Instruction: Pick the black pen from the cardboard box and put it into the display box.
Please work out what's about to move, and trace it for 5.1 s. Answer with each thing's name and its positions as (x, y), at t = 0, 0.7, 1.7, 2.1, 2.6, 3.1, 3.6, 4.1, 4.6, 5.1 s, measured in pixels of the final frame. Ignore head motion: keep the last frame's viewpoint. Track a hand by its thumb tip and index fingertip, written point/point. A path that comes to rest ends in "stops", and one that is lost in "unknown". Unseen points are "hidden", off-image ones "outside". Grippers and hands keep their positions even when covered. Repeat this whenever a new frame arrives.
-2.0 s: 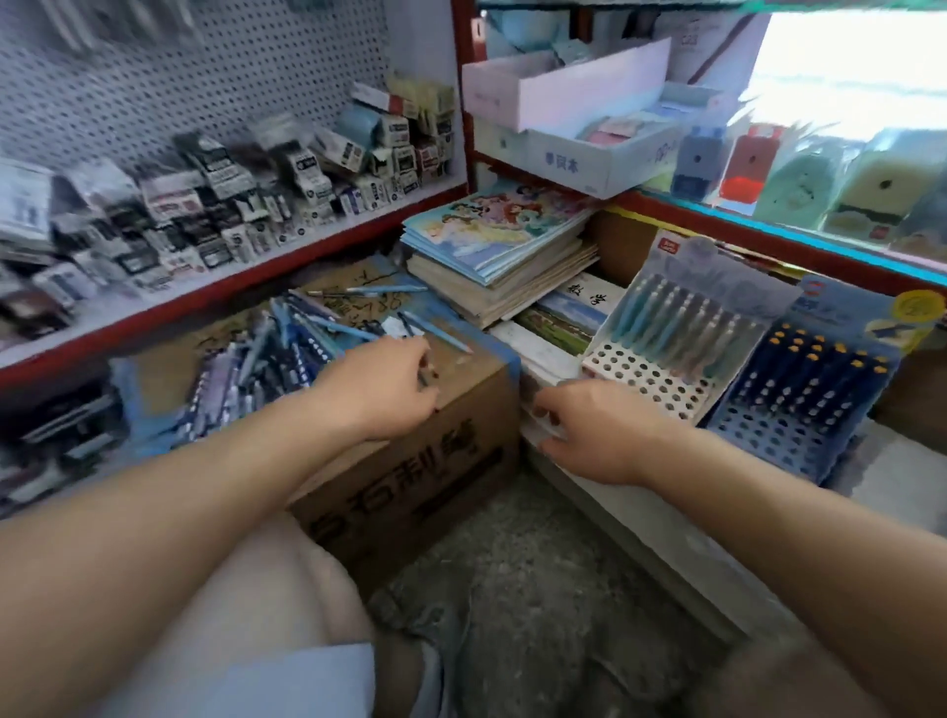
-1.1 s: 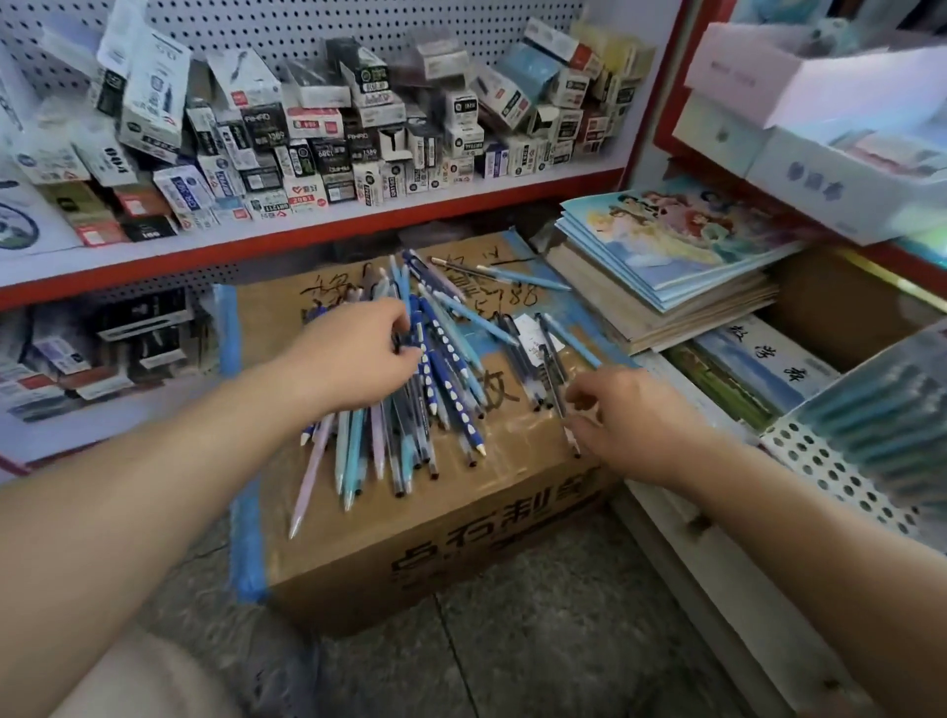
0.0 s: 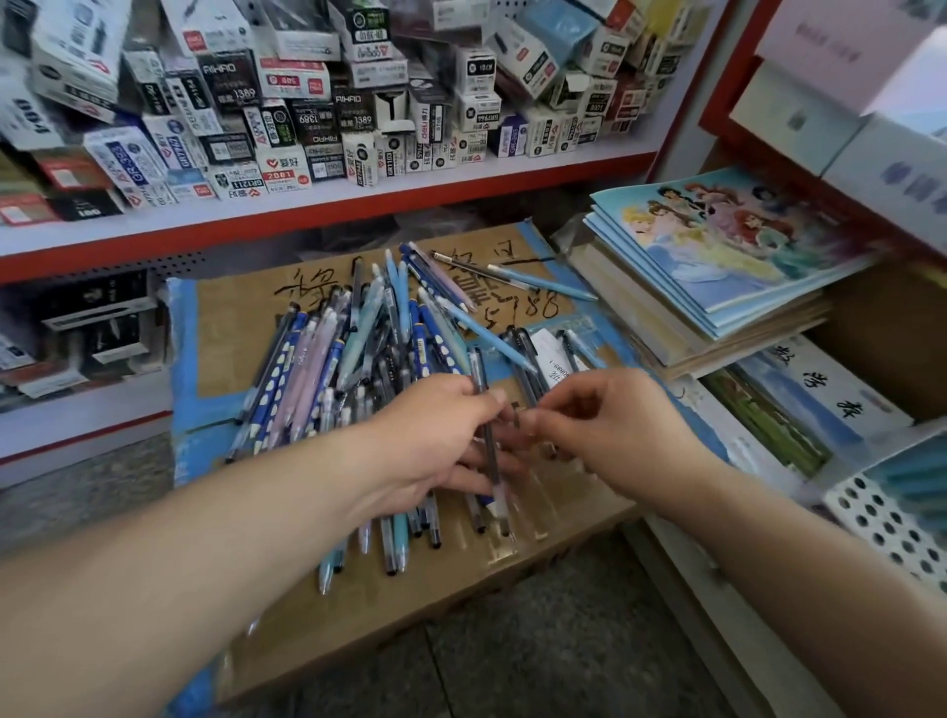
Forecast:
bunch of black pens: (488, 437) (492, 420) (477, 415) (471, 416) (472, 410) (465, 412) (448, 419) (310, 465) (325, 476) (389, 477)
left hand: (506, 397)/(517, 417) (508, 411)/(519, 400) (496, 404)/(503, 399) (489, 413)/(492, 399) (498, 411)/(496, 396) (488, 418)/(485, 398) (477, 422)/(473, 399) (338, 472)/(346, 446) (355, 488)/(355, 448) (415, 483)/(417, 449)
right hand: (527, 417)/(530, 419) (503, 453)/(502, 447) (487, 452)/(506, 456) (541, 422)/(564, 418) (476, 447)/(496, 439) (555, 420)/(557, 417) (468, 443)/(467, 437) (451, 444)/(460, 442) (413, 469)/(436, 452) (417, 497)/(418, 476)

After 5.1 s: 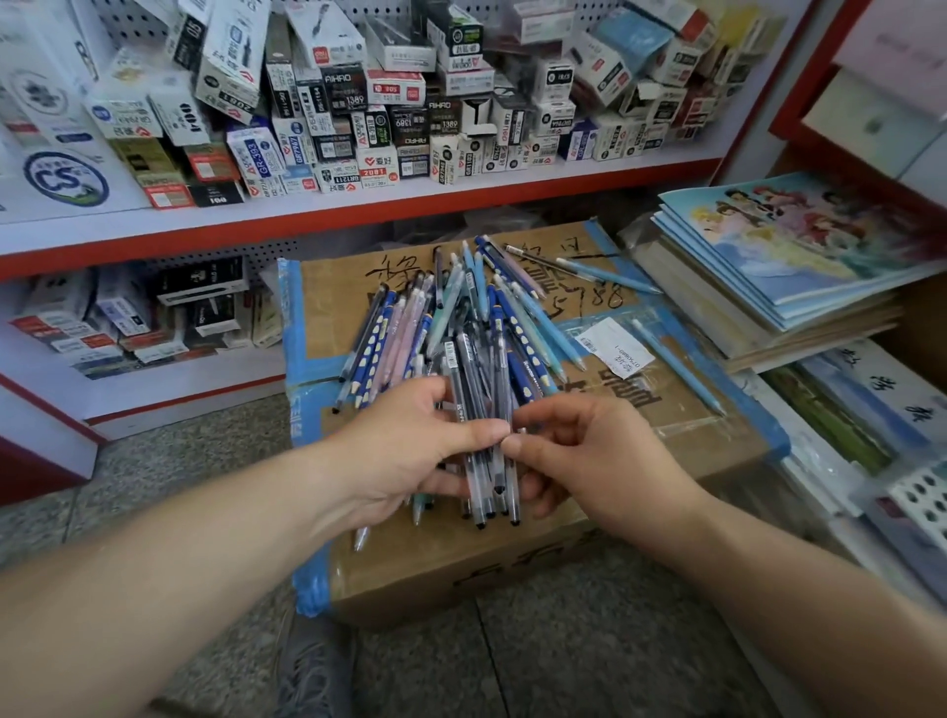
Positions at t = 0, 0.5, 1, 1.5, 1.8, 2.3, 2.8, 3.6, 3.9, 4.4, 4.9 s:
bunch of black pens: (481, 426) (467, 430) (433, 422) (532, 436) (775, 497) outside outside outside outside outside outside
black gel pen: hidden (509, 400) (483, 394) (598, 427) (922, 537) outside outside outside outside outside outside
left hand: (506, 430)/(504, 406) (488, 434)/(493, 410) (457, 431)/(456, 404) (560, 453)/(551, 419) (820, 535)/(806, 490) outside outside outside outside outside outside
right hand: (507, 443)/(506, 428) (497, 432)/(492, 421) (487, 432)/(508, 416) (590, 449)/(600, 466) (890, 571)/(902, 591) outside outside outside outside outside outside

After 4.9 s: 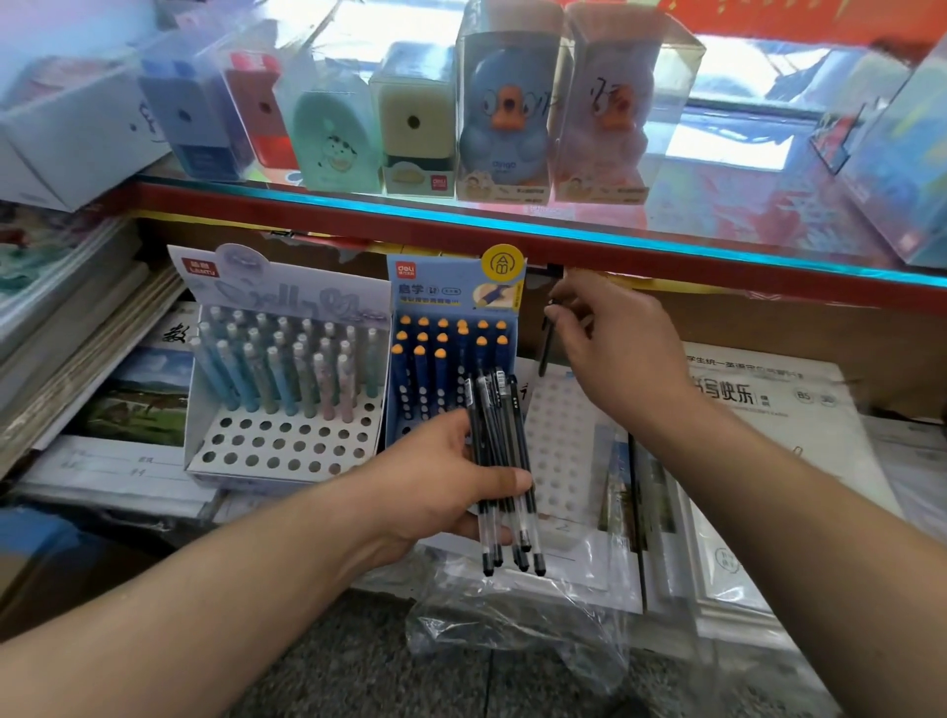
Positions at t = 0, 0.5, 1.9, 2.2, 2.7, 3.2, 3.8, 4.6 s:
bunch of black pens: (505, 471) (516, 481) (529, 462) (512, 458) (512, 471) (517, 476) (528, 461) (521, 462)
black gel pen: hidden hidden (553, 464) (597, 340) (578, 333) (569, 347) stops
black gel pen: hidden hidden hidden hidden hidden hidden (545, 449) (605, 337)
left hand: (530, 479)/(526, 442) (540, 490)/(538, 456) (555, 476)/(554, 436) (544, 472)/(540, 439) (545, 482)/(540, 447) (549, 486)/(542, 454) (560, 478)/(563, 442) (548, 479)/(545, 454)
right hand: (551, 304)/(551, 291) (555, 314)/(551, 303) (519, 385)/(535, 374) (602, 281)/(619, 250) (575, 286)/(586, 264) (567, 310)/(583, 300) (520, 374)/(532, 374) (613, 300)/(622, 275)

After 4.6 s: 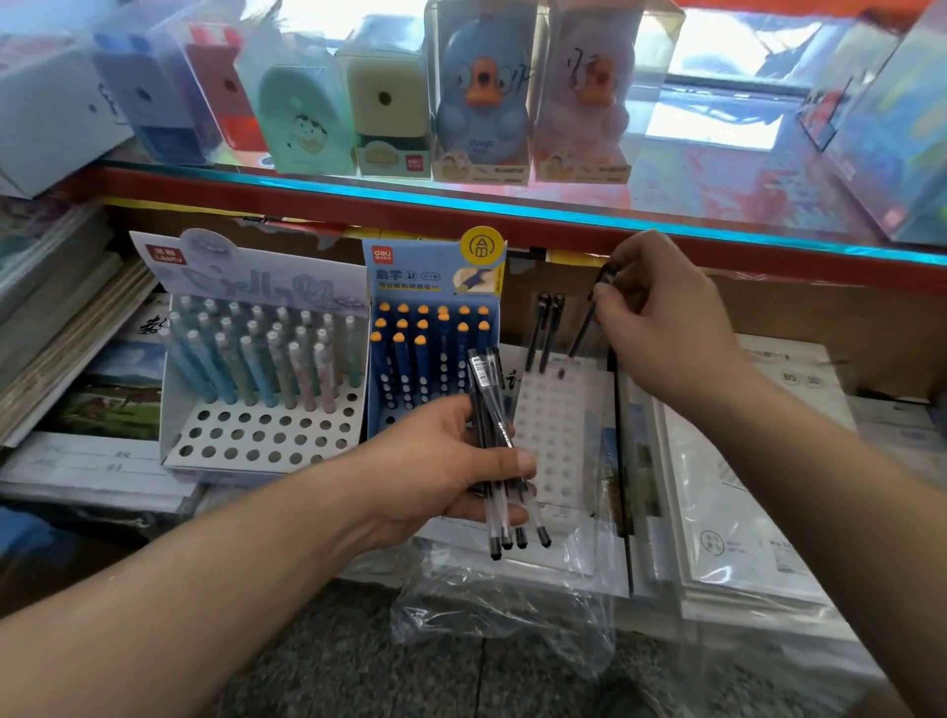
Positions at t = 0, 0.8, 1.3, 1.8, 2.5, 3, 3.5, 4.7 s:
black gel pen: (587, 320) (562, 330) (562, 340) hidden hidden (566, 340) stops
black gel pen: hidden hidden hidden (523, 452) (535, 440) (590, 332) (592, 329) (582, 345)
left hand: (530, 465)/(528, 440) (531, 469)/(530, 435) (528, 468)/(530, 434) (546, 477)/(543, 433) (543, 462)/(542, 430) (532, 460)/(527, 439) stops
right hand: (596, 282)/(604, 256) (554, 291)/(566, 289) (564, 301)/(572, 294) (483, 360)/(497, 339) (521, 365)/(515, 344) (597, 287)/(598, 264) (600, 282)/(598, 256) (587, 306)/(590, 292)

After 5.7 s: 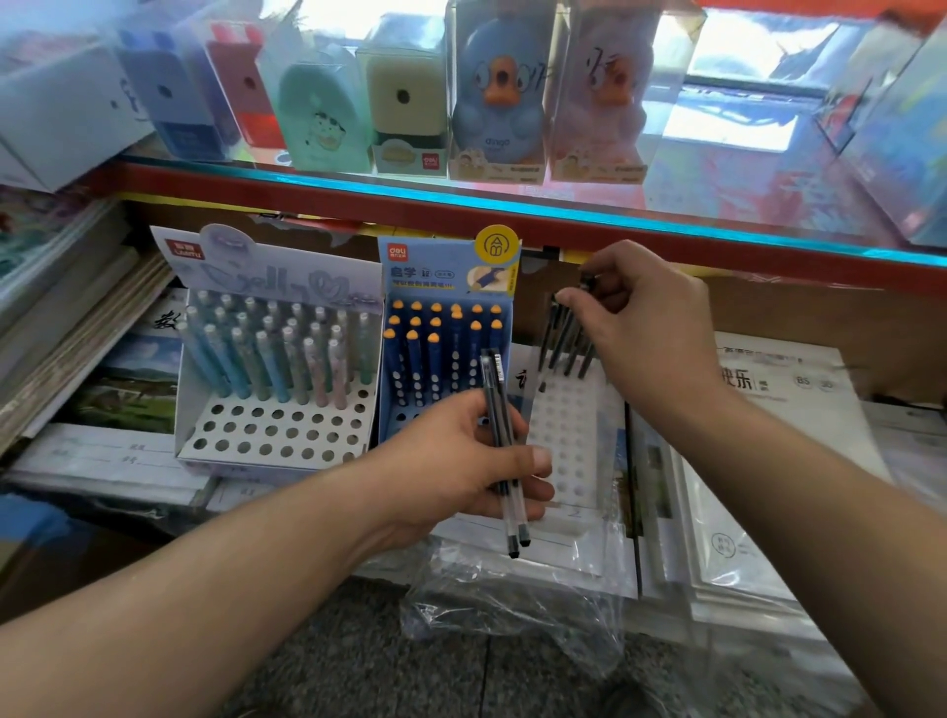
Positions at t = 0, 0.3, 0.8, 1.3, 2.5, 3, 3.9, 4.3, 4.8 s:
bunch of black pens: (506, 450) (504, 451) (506, 450) (525, 459) hidden hidden hidden hidden hidden
black gel pen: (567, 326) (561, 329) (554, 342) hidden (545, 348) stops
black gel pen: hidden hidden hidden (532, 451) (572, 333) (562, 347) stops
black gel pen: hidden hidden hidden hidden (500, 455) (501, 458) (621, 333) (589, 344) (572, 360)
left hand: (544, 461)/(528, 435) (544, 461)/(528, 435) (546, 462)/(530, 434) (564, 474)/(559, 435) (524, 462)/(537, 436) (522, 463)/(543, 437) (534, 450)/(520, 424) (525, 455)/(511, 427) (450, 446)/(438, 406)
right hand: (563, 285)/(581, 272) (558, 289)/(572, 276) (542, 289)/(561, 291) (513, 355)/(522, 352) (573, 288)/(583, 289) (570, 295)/(564, 300) (620, 283)/(635, 255) (584, 312)/(592, 289) (576, 340)/(578, 298)

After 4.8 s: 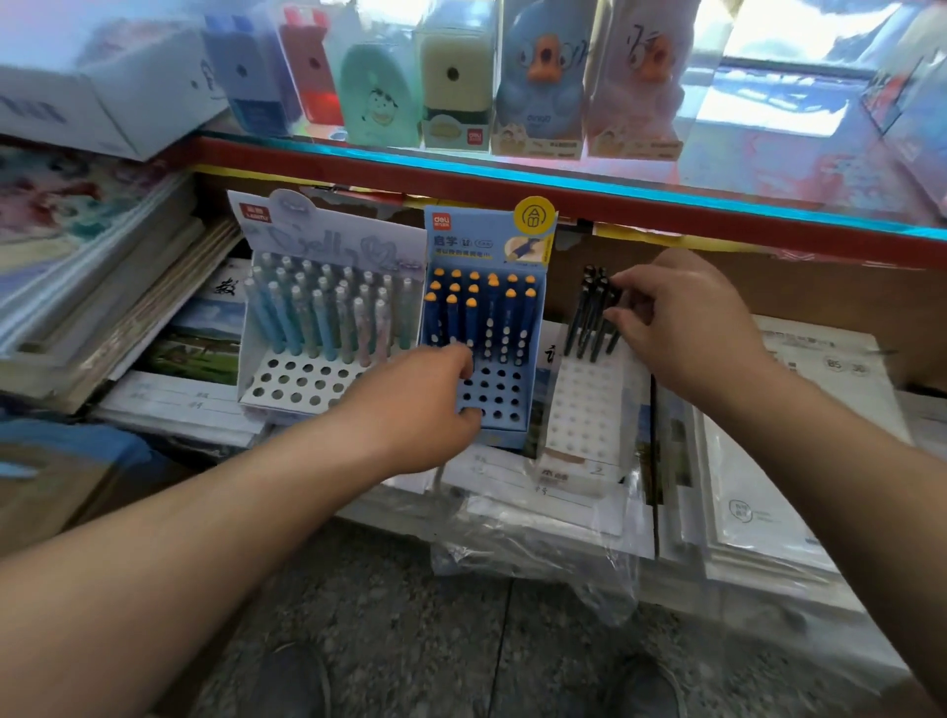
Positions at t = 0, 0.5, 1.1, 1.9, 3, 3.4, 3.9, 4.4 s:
black gel pen: (602, 323) (607, 385) hidden hidden hidden hidden hidden hidden
left hand: (483, 401)/(473, 366) (82, 516)/(64, 461) outside outside outside outside outside outside
right hand: (606, 309)/(610, 271) (232, 567)/(232, 507) outside outside outside outside outside outside

